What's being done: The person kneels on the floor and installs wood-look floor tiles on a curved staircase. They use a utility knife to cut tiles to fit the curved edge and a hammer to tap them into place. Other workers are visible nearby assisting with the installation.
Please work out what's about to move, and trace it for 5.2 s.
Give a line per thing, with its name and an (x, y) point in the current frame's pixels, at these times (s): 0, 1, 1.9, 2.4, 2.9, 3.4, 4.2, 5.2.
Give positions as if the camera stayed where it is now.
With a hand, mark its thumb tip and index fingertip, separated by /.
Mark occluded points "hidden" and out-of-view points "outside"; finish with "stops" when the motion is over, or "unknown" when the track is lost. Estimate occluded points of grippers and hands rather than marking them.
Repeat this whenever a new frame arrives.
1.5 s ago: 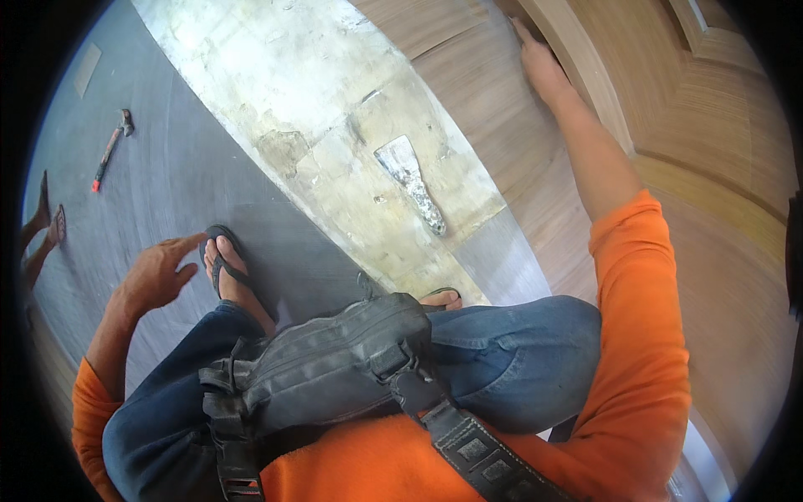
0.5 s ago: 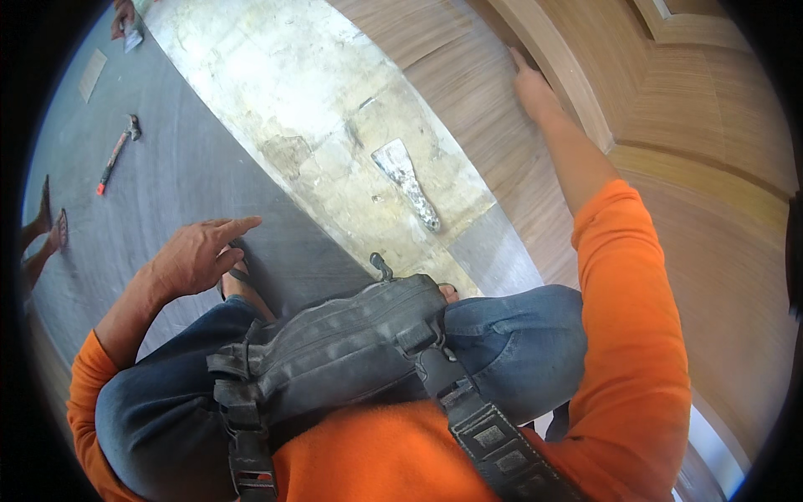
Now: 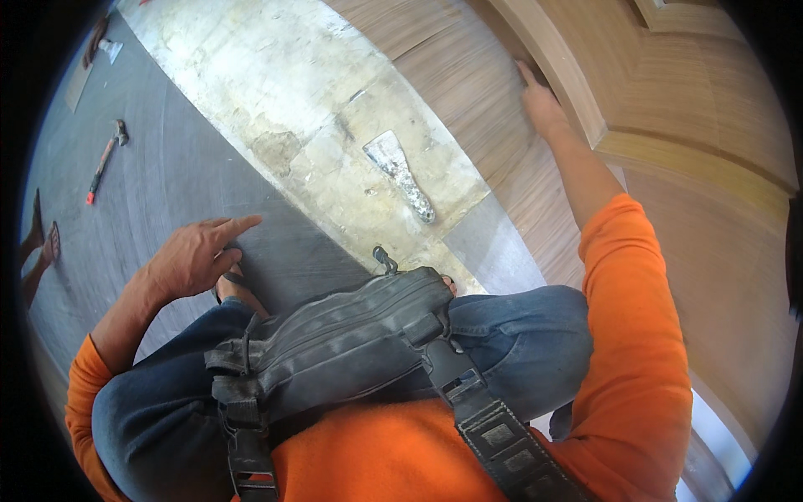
red utility knife: hidden hidden hidden hidden hidden (511, 177) (534, 168) (534, 168)
wood-look vinyl tile piece: (408, 25) (408, 25) (408, 25) (408, 25) (408, 25) (441, 24) (497, 27) (508, 40)
left hand: (231, 257)/(251, 217) (240, 254)/(259, 210) (229, 245)/(250, 199) (234, 244)/(259, 190) (237, 241)/(256, 203) (408, 66)/(381, 58) (464, 47)/(462, 39) (482, 2)/(493, 10)
right hand: (535, 91)/(526, 65) (503, 53)/(496, 33) (512, 60)/(512, 49) (533, 89)/(527, 63) (537, 108)/(537, 87) (513, 178)/(516, 158) (492, 75)/(492, 75) (511, 61)/(505, 59)

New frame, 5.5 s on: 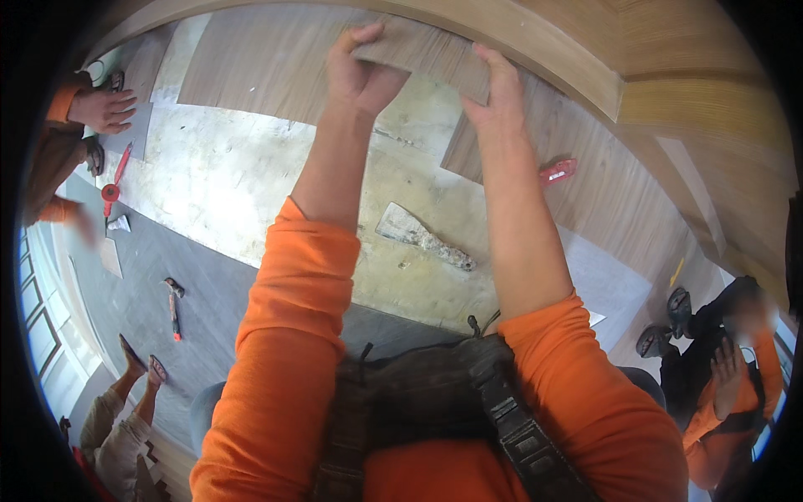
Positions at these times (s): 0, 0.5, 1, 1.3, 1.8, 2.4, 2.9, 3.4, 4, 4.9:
red utility knife: (556, 171) (556, 171) (556, 171) (556, 171) (532, 167) (538, 86) (545, 126) (575, 146) hidden hidden
wood-look vinyl tile piece: (424, 56) (424, 93) (396, 82) (435, 88) (434, 94) (425, 63) (431, 94) (424, 95) (417, 99) (412, 101)
left hand: (371, 29)/(394, 16) (404, 61)/(389, 50) (395, 61)/(392, 53) (452, 106)/(443, 79) (458, 105)/(452, 83) (440, 70)/(424, 60) (445, 106)/(430, 88) (407, 118)/(366, 99) (404, 122)/(374, 113) (398, 129)/(355, 118)
right hand: (474, 44)/(474, 40) (454, 67)/(454, 73) (458, 20)/(458, 29) (459, 56)/(451, 71) (545, 174)/(540, 149) (533, 94)/(538, 78) (546, 131)/(547, 112) (519, 123)/(521, 100) (464, 77)/(450, 46) (453, 37)/(465, 50)

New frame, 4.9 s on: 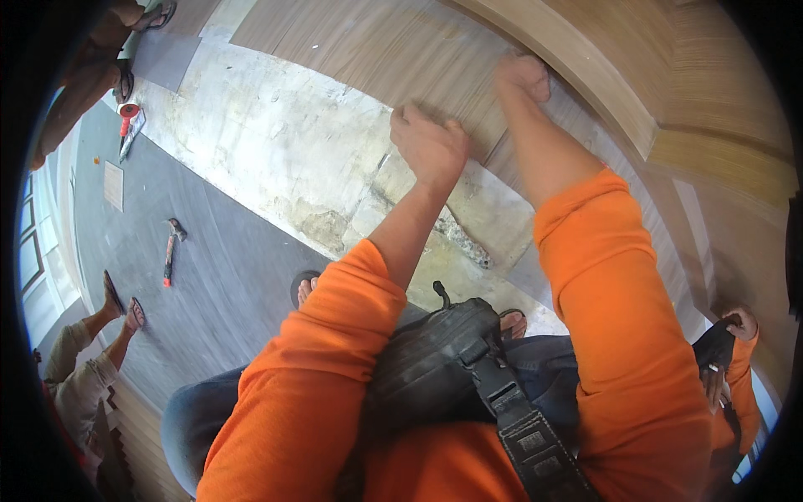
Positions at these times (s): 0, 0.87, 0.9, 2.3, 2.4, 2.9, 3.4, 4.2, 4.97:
red utility knife: hidden (583, 162) (581, 158) (490, 33) (496, 30) (493, 30) (500, 42) hidden hidden
wood-look vinyl tile piece: (467, 100) (490, 99) (491, 94) (483, 87) (487, 85) (490, 87) (490, 91) (491, 102) (476, 107)
left hand: (449, 123)/(409, 103) (448, 77)/(440, 85) (449, 74)/(441, 81) (468, 73)/(457, 73) (466, 72)/(462, 71) (468, 70)/(464, 69) (467, 75)/(462, 76) (476, 77)/(462, 79) (466, 86)/(456, 87)
right hand: (513, 53)/(520, 67) (580, 166)/(581, 151) (579, 162)/(579, 148) (510, 39)/(512, 22) (522, 38)/(519, 21) (516, 40)/(512, 20) (507, 26)/(515, 15) (459, 33)/(476, 47) (465, 48)/(480, 63)

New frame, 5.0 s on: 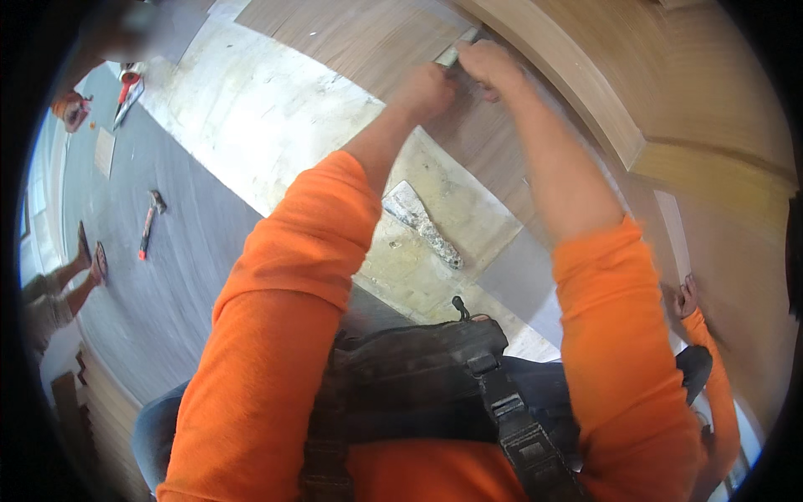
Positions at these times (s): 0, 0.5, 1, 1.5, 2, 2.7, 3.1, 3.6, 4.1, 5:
red utility knife: hidden (557, 209) (557, 209) (557, 209) (557, 209) (557, 209) (557, 209) (557, 209) (557, 209) (537, 192)
wood-look vinyl tile piece: (462, 107) (458, 100) (446, 104) (444, 89) (457, 105) (471, 91) (493, 86) (498, 123) (301, 79) hidden
left hand: (454, 85)/(445, 85) (454, 74)/(441, 71) (458, 77)/(444, 80) (463, 76)/(445, 72) (452, 74)/(442, 74) (461, 77)/(452, 73) (469, 87)/(468, 85) (531, 166)/(518, 147) (285, 51)/(268, 58) (349, 95)/(362, 78)
right hand: (458, 48)/(472, 66) (491, 82)/(502, 92) (462, 42)/(467, 43) (501, 109)/(518, 115) (463, 21)/(481, 26) (489, 49)/(491, 56) (517, 48)/(508, 54) (568, 123)/(553, 118) (558, 163)/(562, 163) (548, 211)/(551, 192)

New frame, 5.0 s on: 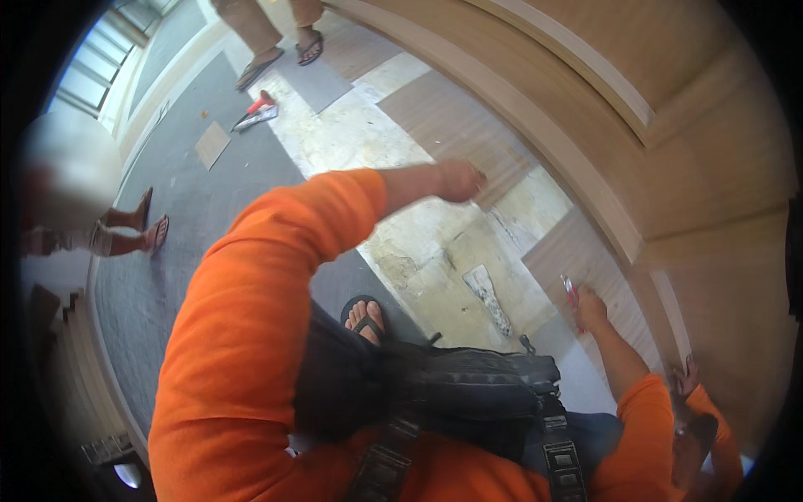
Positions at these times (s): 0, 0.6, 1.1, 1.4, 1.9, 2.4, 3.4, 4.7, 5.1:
red utility knife: (571, 294) (587, 263) (534, 160) (517, 139) (527, 148) (523, 138) (524, 141) (556, 167) (564, 178)
wood-look vinyl tile piece: (499, 163) (499, 163) (484, 165) (485, 156) (492, 167) (493, 175) (492, 170) (500, 170) (501, 170)
left hand: (464, 196)/(472, 187) (413, 186)/(411, 182) (453, 164)/(445, 172) (466, 145)/(464, 153) (483, 145)/(486, 159) (495, 165)/(482, 167) (486, 161)/(486, 161) (498, 159)/(486, 159) (499, 158)/(486, 158)
right hand: (578, 308)/(582, 294) (584, 275)/(587, 264) (539, 176)/(539, 150) (521, 155)/(521, 131) (527, 160)/(527, 140) (554, 157)/(544, 150) (535, 149)/(529, 126) (564, 175)/(554, 153) (571, 185)/(555, 166)

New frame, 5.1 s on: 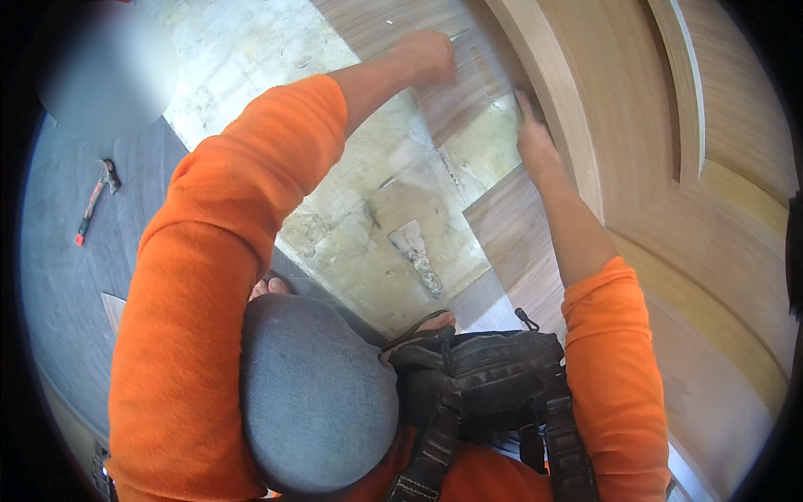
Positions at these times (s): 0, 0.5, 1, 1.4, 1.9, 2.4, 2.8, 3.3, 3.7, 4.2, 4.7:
red utility knife: (518, 103) (519, 195) (514, 208) (510, 217) (505, 230) stops
wood-look vinyl tile piece: (462, 94) (450, 97) (435, 101) (441, 101) (449, 104) (469, 88) (429, 106) (448, 99) (444, 93) (449, 86) (476, 156)
left hand: (453, 68)/(432, 61) (443, 70)/(424, 65) (452, 77)/(429, 64) (447, 67)/(432, 65) (446, 73)/(436, 75) (462, 78)/(445, 75) (434, 80)/(412, 78) (463, 74)/(449, 66) (443, 81)/(425, 68) (452, 69)/(436, 52) (467, 155)/(443, 137)
right hand: (530, 119)/(521, 94) (522, 209)/(529, 184) (454, 31)/(460, 40) (447, 39)/(438, 48) (452, 40)/(446, 54) (464, 39)/(457, 51) (433, 38)/(438, 56) (448, 43)/(446, 55) (469, 91)/(468, 96) (448, 107)/(434, 109) (473, 183)/(459, 187)

